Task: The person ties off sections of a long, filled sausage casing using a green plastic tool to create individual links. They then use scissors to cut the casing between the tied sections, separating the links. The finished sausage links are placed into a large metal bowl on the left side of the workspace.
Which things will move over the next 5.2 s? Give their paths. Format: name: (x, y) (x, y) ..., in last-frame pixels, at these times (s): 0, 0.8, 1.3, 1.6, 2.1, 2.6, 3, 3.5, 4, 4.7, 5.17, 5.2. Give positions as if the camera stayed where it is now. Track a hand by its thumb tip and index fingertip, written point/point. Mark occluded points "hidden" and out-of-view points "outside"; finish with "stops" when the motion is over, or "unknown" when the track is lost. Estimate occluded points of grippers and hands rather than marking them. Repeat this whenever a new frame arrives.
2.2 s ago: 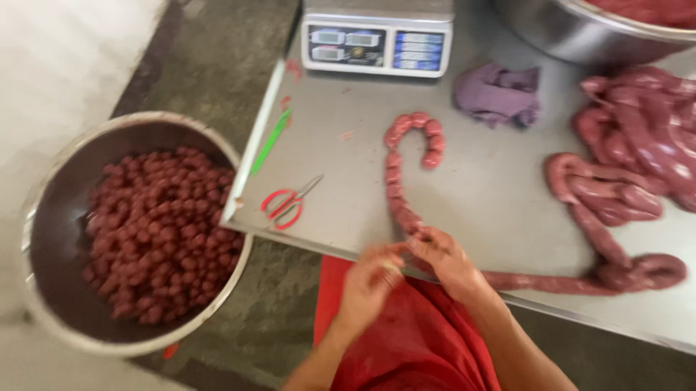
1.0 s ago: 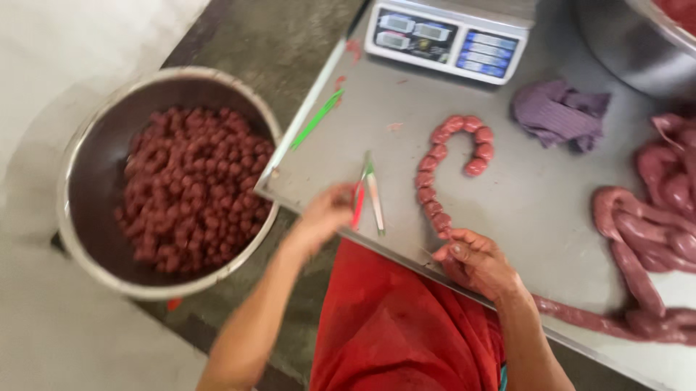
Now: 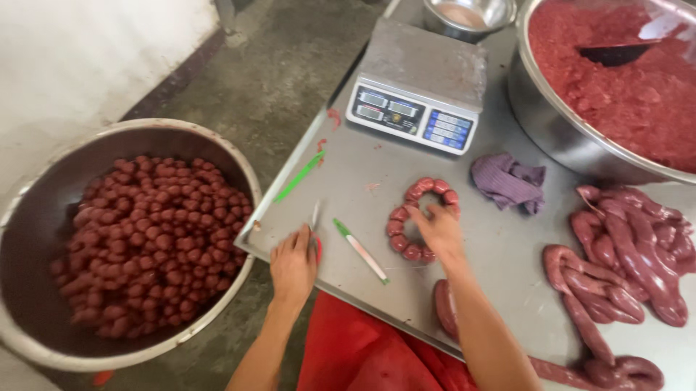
green netting needle wound with white string: (361, 251) (361, 251) (361, 251) (361, 251) (361, 251) (378, 258) (375, 228) (399, 251) (378, 248) (365, 362) (362, 233) (363, 237)
long filled sausage casing: (560, 374) (560, 374) (587, 362) (669, 376) (593, 341) (523, 330) (598, 336) (575, 325) (558, 317) (554, 321) (577, 333) (579, 329)
left hand: (315, 249)/(311, 230) (324, 229)/(323, 218) (512, 360)/(521, 332) (469, 325)/(469, 310) (424, 265)/(436, 248) (385, 248)/(383, 220) (382, 244)/(382, 222) (390, 254)/(392, 249) (378, 262)/(378, 267) (400, 342)/(402, 339) (369, 246)/(372, 245) (366, 255)/(368, 255)
right hand: (418, 215)/(427, 212) (383, 232)/(385, 210) (651, 342)/(655, 337) outside outside/(677, 379) outside/(647, 384) (451, 275)/(456, 249) (445, 222)/(436, 225) (401, 234)/(412, 229) (407, 253)/(420, 248) (433, 247)/(439, 245) (435, 251)/(440, 247)

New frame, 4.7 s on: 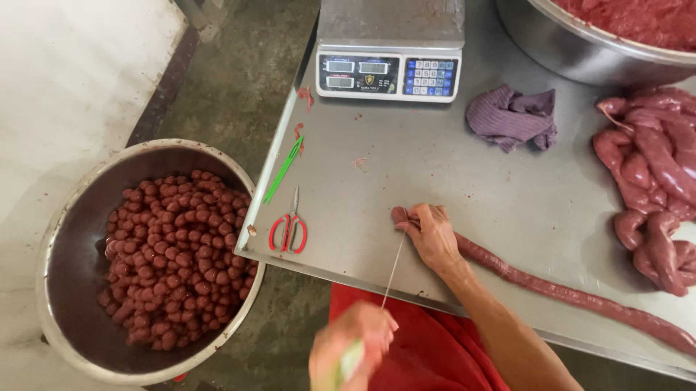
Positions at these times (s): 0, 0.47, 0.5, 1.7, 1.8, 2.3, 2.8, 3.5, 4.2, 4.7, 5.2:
green netting needle wound with white string: (348, 364) (336, 228) (342, 228) (383, 206) (390, 216) (377, 281) (384, 233) (418, 235) (360, 268) (321, 249) (583, 246)
long filled sausage casing: (549, 289) (569, 304) (573, 299) (560, 295) (561, 291) (563, 287) (576, 289) (563, 290) (569, 293) (584, 293) (574, 307)
left hand: (376, 343)/(381, 337) (337, 242)/(343, 238) (341, 248)/(346, 245) (392, 228)/(390, 208) (391, 224)/(392, 212) (354, 288)/(374, 283) (380, 241)/(380, 236) (405, 251)/(407, 233) (368, 275)/(379, 261) (319, 255)/(316, 252) (524, 262)/(537, 239)
right hand: (400, 225)/(413, 217) (424, 216)/(430, 212) (427, 219)/(433, 214) (417, 252)/(423, 234) (411, 252)/(424, 236) (411, 249)/(418, 245) (431, 254)/(439, 236) (427, 262)/(426, 248) (413, 252)/(420, 250) (445, 256)/(452, 243) (422, 276)/(424, 254)

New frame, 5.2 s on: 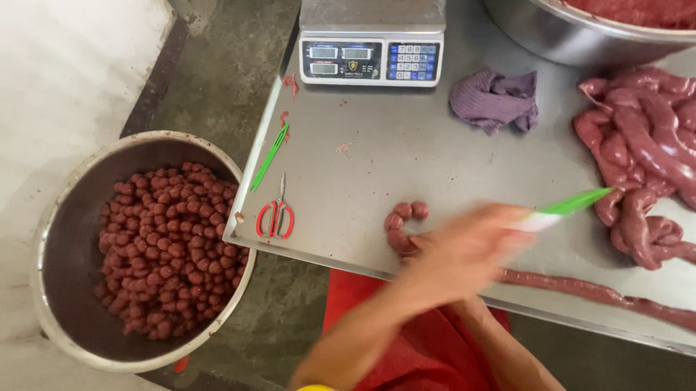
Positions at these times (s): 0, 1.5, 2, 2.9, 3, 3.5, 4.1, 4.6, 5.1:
green netting needle wound with white string: (541, 219) (324, 244) (460, 202) (372, 208) (357, 213) (184, 356) (436, 217) (436, 213) (426, 252)
long filled sausage casing: (544, 282) (561, 277) (547, 274) (535, 270) (532, 269) (536, 273) (541, 268) (545, 275) (542, 276)
left hand: (498, 243)/(509, 221) (309, 268)/(313, 243) (451, 224)/(445, 212) (378, 218)/(378, 210) (370, 225)/(372, 223) (241, 323)/(272, 321) (406, 236)/(413, 210) (419, 236)/(423, 217) (418, 259)/(422, 244)
right hand: (408, 266)/(409, 244) (433, 244)/(440, 231) (395, 245)/(398, 236) (397, 247)/(412, 233) (396, 246)/(413, 238) (398, 241)/(406, 241) (421, 244)/(426, 231) (419, 264)/(418, 244) (419, 257)/(427, 243)

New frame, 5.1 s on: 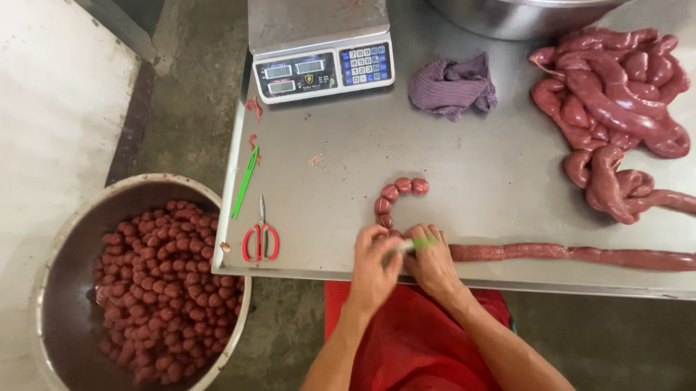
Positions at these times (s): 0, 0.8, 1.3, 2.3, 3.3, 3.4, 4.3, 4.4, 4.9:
green netting needle wound with white string: (407, 247) (248, 285) (399, 329) (349, 241) stops
long filled sausage casing: (522, 251) (528, 259) (560, 254) (552, 262) (547, 258) (550, 259) (548, 265) (548, 264) (555, 257)
left hand: (400, 255)/(400, 239) (260, 303)/(275, 283) (393, 338)/(399, 340) (422, 207)/(426, 225) (416, 219)/(425, 226) (416, 218)/(424, 226) (425, 213)/(429, 229) (425, 213)/(426, 229) (424, 219)/(423, 227)
right hand: (403, 252)/(408, 237) (407, 236)/(416, 234) (436, 219)/(430, 231) (430, 239)/(428, 235) (426, 233)/(426, 231) (425, 232)/(426, 231) (430, 227)/(431, 224) (430, 230)/(431, 224) (421, 232)/(434, 217)

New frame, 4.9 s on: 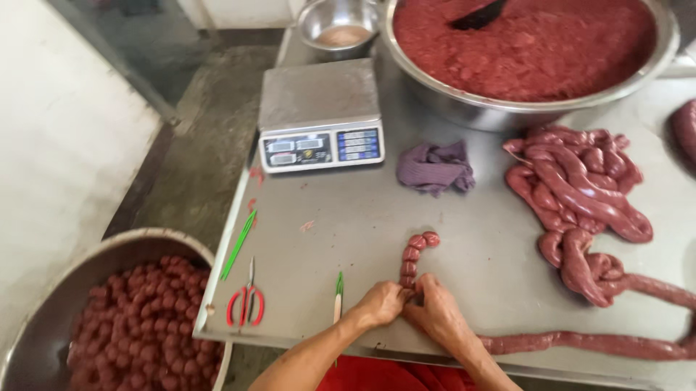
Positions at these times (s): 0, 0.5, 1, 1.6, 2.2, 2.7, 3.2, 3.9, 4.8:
green netting needle wound with white string: (338, 306) (338, 306) (338, 306) (338, 306) (335, 299) (370, 276) (385, 342) (242, 231) (420, 286)
long filled sausage casing: (538, 340) (552, 326) (577, 328) (551, 322) (533, 335) (539, 332) (558, 323) (590, 340) (580, 344)
left hand: (412, 290)/(412, 298) (413, 291)/(401, 309) (457, 50)/(453, 58) (476, 96)/(469, 72) (340, 308)/(332, 285) (363, 283)/(366, 261) (376, 355)/(375, 353) (251, 233)/(256, 244) (421, 296)/(424, 280)
right hand: (408, 304)/(421, 289) (414, 302)/(426, 286) (422, 305)/(426, 303) (414, 300)/(417, 294) (419, 338)/(427, 323) (385, 292)/(377, 285) (417, 302)/(430, 297) (454, 306)/(463, 313) (449, 311)/(449, 308)

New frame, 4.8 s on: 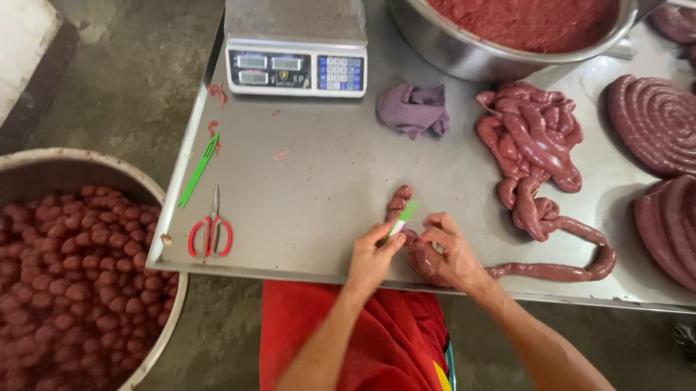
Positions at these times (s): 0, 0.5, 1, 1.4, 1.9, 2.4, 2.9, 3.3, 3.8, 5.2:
green netting needle wound with white string: (397, 227) (5, 196) (300, 319) (445, 276) (199, 215) (299, 210) (347, 142) (312, 183) (319, 177) (319, 177)
long filled sausage casing: (527, 269) (526, 279) (519, 275) (540, 276) (498, 272) (490, 262) (453, 250) (493, 258) (469, 246) (564, 241)
left hand: (399, 235)/(402, 221) outside/(35, 209) (295, 332)/(293, 324) (421, 274)/(422, 268) (208, 226)/(219, 229) (303, 234)/(297, 232) (338, 159)/(324, 150) (294, 206)/(289, 190) (440, 248)/(441, 227) (420, 205)/(419, 200)
right hand: (421, 249)/(421, 247) (428, 240)/(428, 244) (422, 240)/(425, 242) (427, 235)/(429, 244) (381, 250)/(392, 260) (420, 278)/(425, 256) (361, 242)/(366, 229) (445, 251)/(452, 248) (546, 239)/(541, 234) outside

